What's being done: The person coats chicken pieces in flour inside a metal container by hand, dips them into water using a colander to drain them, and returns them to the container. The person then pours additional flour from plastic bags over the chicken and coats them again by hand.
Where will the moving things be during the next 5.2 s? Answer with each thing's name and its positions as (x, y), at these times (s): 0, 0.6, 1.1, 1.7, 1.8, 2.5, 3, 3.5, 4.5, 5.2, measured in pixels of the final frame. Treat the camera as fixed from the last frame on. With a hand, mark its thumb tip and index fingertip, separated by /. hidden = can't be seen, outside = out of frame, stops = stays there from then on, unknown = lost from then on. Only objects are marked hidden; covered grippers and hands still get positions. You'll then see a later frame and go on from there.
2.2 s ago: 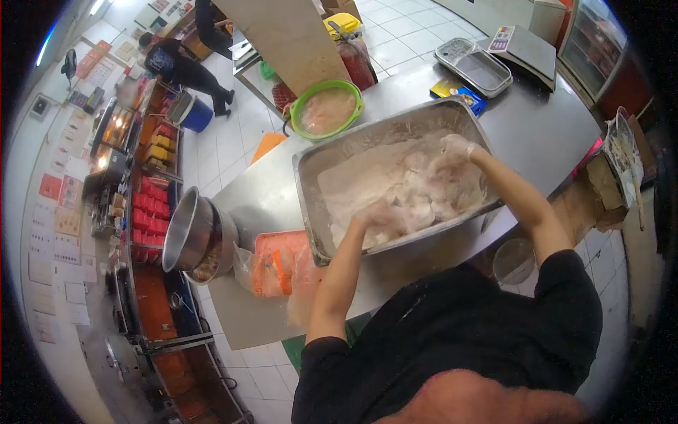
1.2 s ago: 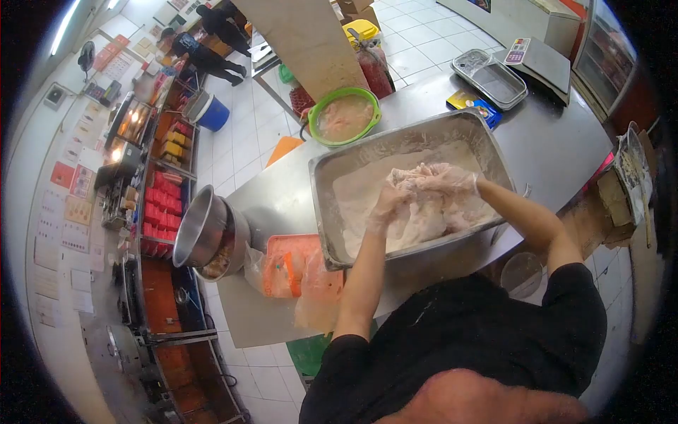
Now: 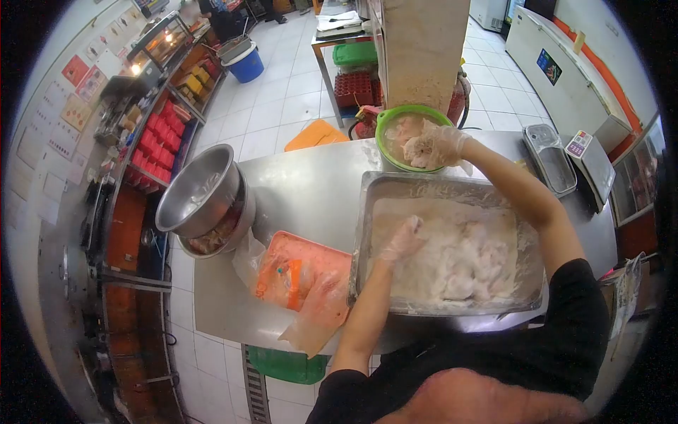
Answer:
green plastic colander: (414, 138) (414, 138) (414, 138) (414, 138) (414, 138) (417, 135) (421, 129) (431, 105) (429, 76) (422, 85)
batch of wet chicken pieces: (404, 131) (404, 131) (404, 131) (404, 131) (404, 131) (416, 135) (423, 133) (432, 111) (429, 83) (421, 93)
left hand: (427, 240)/(420, 225) (426, 239)/(417, 225) (427, 239)/(419, 227) (426, 241)/(418, 228) (426, 240)/(418, 227) (427, 239)/(419, 227) (429, 244)/(421, 228) (429, 242)/(421, 227) (432, 238)/(421, 211) (441, 122)/(403, 99)
right hand: (420, 160)/(422, 154) (435, 147)/(435, 145) (415, 148)/(409, 143) (440, 137)/(432, 131) (450, 139)/(450, 135) (456, 156)/(446, 144) (459, 135)/(458, 129) (465, 80)/(466, 80) (456, 40)/(456, 39) (446, 55)/(451, 54)

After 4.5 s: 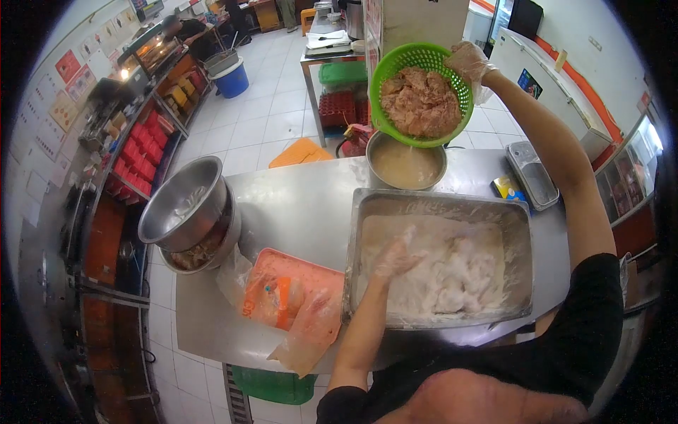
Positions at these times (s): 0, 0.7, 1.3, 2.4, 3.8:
green plastic colander: (421, 95) (414, 104) (411, 107) (422, 125) (409, 151)
batch of wet chicken pieces: (420, 103) (414, 112) (408, 103) (418, 120) (400, 254)
left hand: (424, 253)/(412, 227) (437, 139)/(401, 116) (441, 103)/(403, 84) (439, 122)/(407, 102) (460, 289)/(458, 278)
right hand: (449, 62)/(449, 61) (438, 76)/(443, 75) (428, 75)/(431, 69) (436, 92)/(431, 86) (456, 141)/(456, 143)

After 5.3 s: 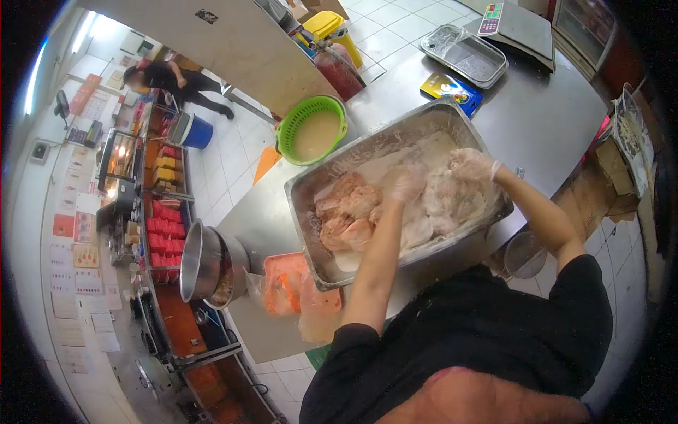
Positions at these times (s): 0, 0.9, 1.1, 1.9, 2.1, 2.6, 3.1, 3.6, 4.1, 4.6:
batch of floured chicken pieces: (443, 201) (438, 202) (441, 201) (453, 195) (448, 192) (435, 205) (441, 199) (433, 208) (426, 195) (453, 188)
handful of floured chicken: hidden (439, 168) (444, 170) (445, 170) (445, 170) (459, 158) (404, 138) (312, 136) stops
left hand: (422, 168)/(412, 168) (435, 181)/(422, 172) (435, 196)/(423, 183) (433, 177)/(434, 173) (443, 172)/(445, 163) (409, 171)/(399, 161) (427, 220)/(421, 212) (422, 226)/(421, 218) (414, 192)/(412, 167) (442, 195)/(433, 176)
right hand: (449, 174)/(451, 168) (432, 173)/(434, 173) (441, 169)/(444, 163) (446, 172)/(447, 170) (442, 174)/(438, 166) (450, 176)/(453, 172) (393, 145)/(392, 141) (304, 130)/(300, 130) (417, 180)/(396, 162) (454, 163)/(458, 165)

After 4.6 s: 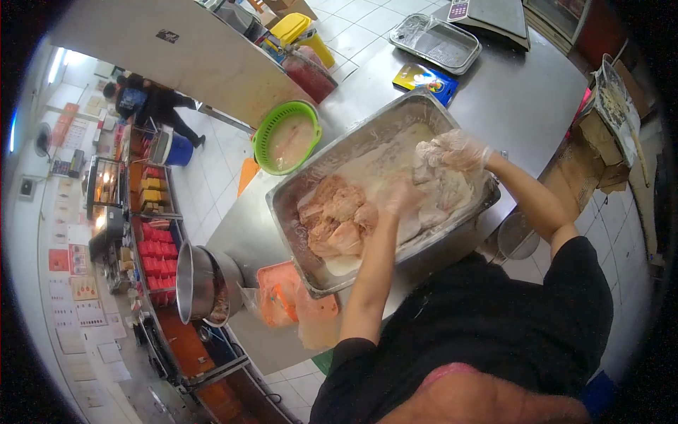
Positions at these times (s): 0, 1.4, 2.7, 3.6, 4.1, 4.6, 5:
batch of floured chicken pieces: (436, 180) (396, 201) (403, 204) (387, 191) (415, 213) (403, 216) (391, 215)
left hand: (425, 189)/(414, 170) (372, 184)/(384, 182) (367, 196)/(371, 193) (366, 175)/(382, 176) (410, 226)/(412, 218) (403, 224)/(399, 221) (363, 208)/(367, 203)
right hand: (434, 156)/(438, 156) (408, 190)/(403, 182) (408, 183)/(399, 176) (366, 172)/(369, 169) (274, 141)/(279, 138) (427, 222)/(397, 191) (419, 222)/(417, 214)

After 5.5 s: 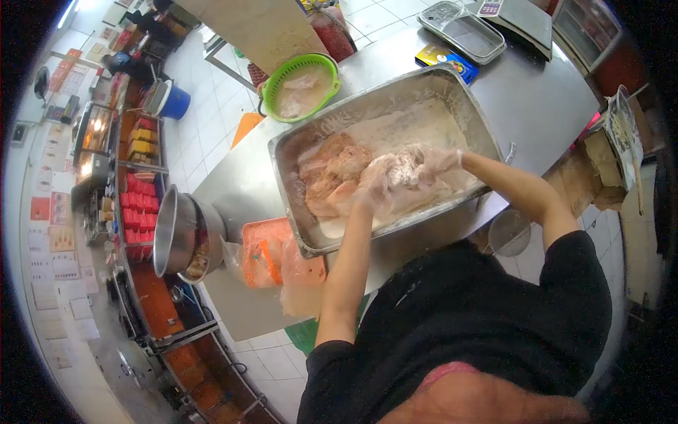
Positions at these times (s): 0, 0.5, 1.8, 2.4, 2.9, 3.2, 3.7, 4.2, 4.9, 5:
batch of floured chicken pieces: (405, 172) (413, 155) (384, 143) (292, 92) (298, 92) stops
left hand: (393, 162)/(395, 160) (406, 152)/(405, 144) (357, 140)/(372, 136) (345, 151)/(353, 143) (353, 144)/(361, 147) (354, 147)/(362, 143) (354, 148)/(362, 143) (359, 147)/(368, 145) (355, 149)/(362, 144) (353, 146)/(362, 143)
right hand: (418, 182)/(406, 170) (414, 154)/(405, 140) (382, 141)/(381, 133) (280, 95)/(274, 96) (296, 96)/(290, 91) (299, 94)/(294, 91) (299, 78)/(292, 75) (289, 92)/(286, 89) (302, 86)/(303, 86) (302, 86)/(304, 84)

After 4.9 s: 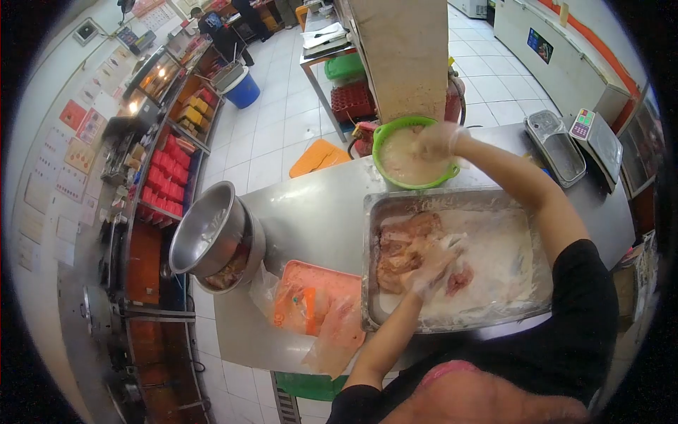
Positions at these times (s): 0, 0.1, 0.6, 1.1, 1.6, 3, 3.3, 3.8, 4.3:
green plastic colander: (415, 153) (415, 153) (416, 152) (415, 148) (416, 138) (420, 110) (416, 129) (451, 173) (440, 149)
batch of floured chicken pieces: (415, 156) (416, 155) (415, 155) (417, 148) (419, 139) (418, 115) (415, 133) (442, 227) (462, 277)
left hand: (463, 246)/(467, 242) (463, 244)/(466, 241) (463, 246)/(466, 239) (467, 249)/(467, 243) (466, 246)/(469, 242) (462, 242)/(464, 237) (445, 236)/(452, 229) (417, 191)/(442, 178) (424, 223)/(418, 195)
right hand: (424, 154)/(422, 153) (425, 155)/(424, 152) (453, 151)/(454, 148) (454, 155)/(449, 148) (441, 111)/(439, 109) (453, 92)/(467, 98) (446, 107)/(455, 111) (490, 193)/(490, 159) (486, 157)/(488, 148)

